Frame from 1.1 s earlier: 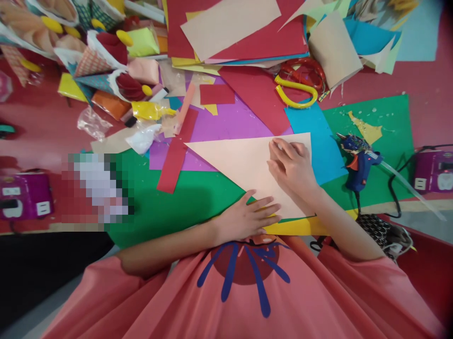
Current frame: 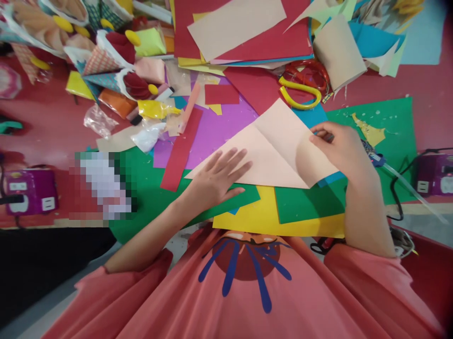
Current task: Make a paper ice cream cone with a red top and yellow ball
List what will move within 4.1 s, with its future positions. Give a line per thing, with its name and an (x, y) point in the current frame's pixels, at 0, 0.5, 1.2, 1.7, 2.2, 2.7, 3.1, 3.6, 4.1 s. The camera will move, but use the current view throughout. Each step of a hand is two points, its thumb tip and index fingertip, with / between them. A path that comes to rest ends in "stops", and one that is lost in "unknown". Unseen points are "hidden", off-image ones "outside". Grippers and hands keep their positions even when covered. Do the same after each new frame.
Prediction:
pale peach paper sheet with a diagonal edge: (269, 152) (257, 134) (256, 151) (257, 132) (256, 131) (257, 130) (260, 130) (250, 136) (247, 154)
left hand: (242, 189)/(251, 163) (264, 188)/(282, 168) (268, 178)/(267, 164) (268, 174)/(278, 155) (267, 175)/(277, 155) (275, 191)/(282, 160) (237, 150)/(221, 112) (218, 144)/(191, 106) (224, 154)/(219, 141)
right hand: (309, 139)/(307, 136) (289, 114)/(285, 114) (273, 165)/(261, 158) (295, 132)/(299, 104) (285, 153)/(278, 148) (295, 138)/(299, 141) (302, 134)/(306, 133) (296, 146)/(297, 133) (291, 157)/(292, 143)

